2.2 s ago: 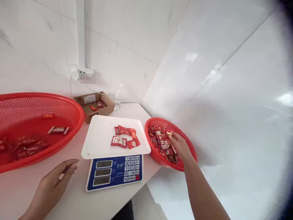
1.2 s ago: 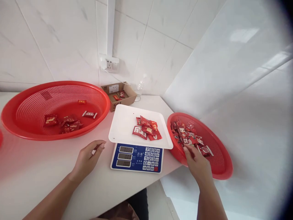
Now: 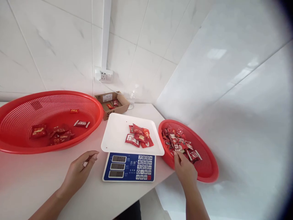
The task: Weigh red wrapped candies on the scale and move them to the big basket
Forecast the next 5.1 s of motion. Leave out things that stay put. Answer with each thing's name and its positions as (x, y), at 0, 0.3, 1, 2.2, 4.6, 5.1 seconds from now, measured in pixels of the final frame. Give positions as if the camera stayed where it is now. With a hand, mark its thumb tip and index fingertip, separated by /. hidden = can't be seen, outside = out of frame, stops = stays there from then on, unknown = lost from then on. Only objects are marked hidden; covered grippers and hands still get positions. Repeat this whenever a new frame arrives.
big red mesh basket: (48, 121) (48, 121) (48, 121) (48, 121) hidden (40, 137)
small red and gold candy: hidden hidden hidden (147, 135) (138, 132) (138, 132)
right hand: (176, 153)/(174, 151) (155, 135)/(153, 137) (177, 142)/(183, 134) (146, 134)/(147, 127) unknown

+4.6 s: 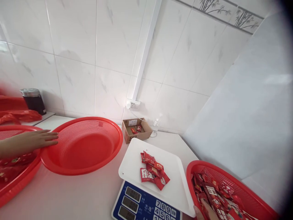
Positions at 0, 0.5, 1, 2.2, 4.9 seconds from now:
big red mesh basket: hidden (84, 146) (86, 145) (107, 143) (107, 143)

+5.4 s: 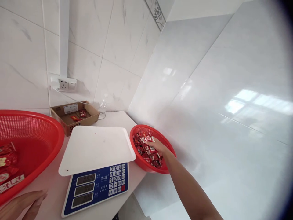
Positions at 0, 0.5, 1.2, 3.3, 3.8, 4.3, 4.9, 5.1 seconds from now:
red candy with white floral pattern: (149, 139) (113, 136) (97, 147) stops
red candy with white label: hidden (122, 146) (114, 155) (114, 155) (114, 155) (108, 151) stops
red candy with white dots: hidden hidden hidden hidden (123, 146) (114, 143) stops
right hand: (145, 142)/(144, 137) (111, 141)/(112, 132) (113, 138)/(114, 129) (143, 142)/(143, 136) (118, 139)/(115, 133) (114, 151)/(113, 147) (129, 141)/(126, 139) (143, 150)/(141, 152)

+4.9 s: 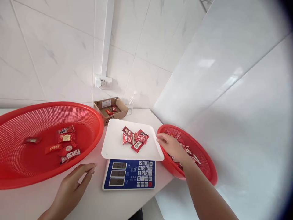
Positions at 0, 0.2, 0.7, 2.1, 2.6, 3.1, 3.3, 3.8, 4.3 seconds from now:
big red mesh basket: (47, 143) (47, 143) (47, 143) (52, 141) (52, 148) (53, 164) stops
left hand: (93, 173)/(94, 168) (93, 172)/(95, 169) (93, 172)/(96, 168) (37, 143)/(29, 128) unknown
right hand: (158, 139)/(155, 137) (172, 152)/(170, 153) (177, 157)/(176, 156) (178, 159)/(176, 156) (177, 158)/(176, 155) stops

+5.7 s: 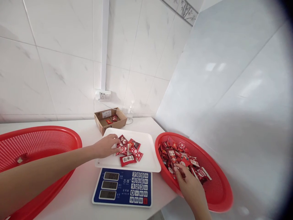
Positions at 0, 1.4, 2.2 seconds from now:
red candy with white floral pattern: (122, 150) (117, 145) hidden
left hand: (123, 148)/(121, 146) (121, 150)/(123, 146) (135, 167)/(135, 145)

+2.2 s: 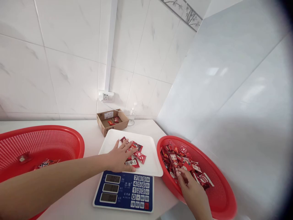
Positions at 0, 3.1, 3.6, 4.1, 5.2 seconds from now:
big red mesh basket: (37, 161) hidden (41, 146) stops
small red and gold candy: hidden (85, 145) (85, 140) (85, 134) (118, 145)

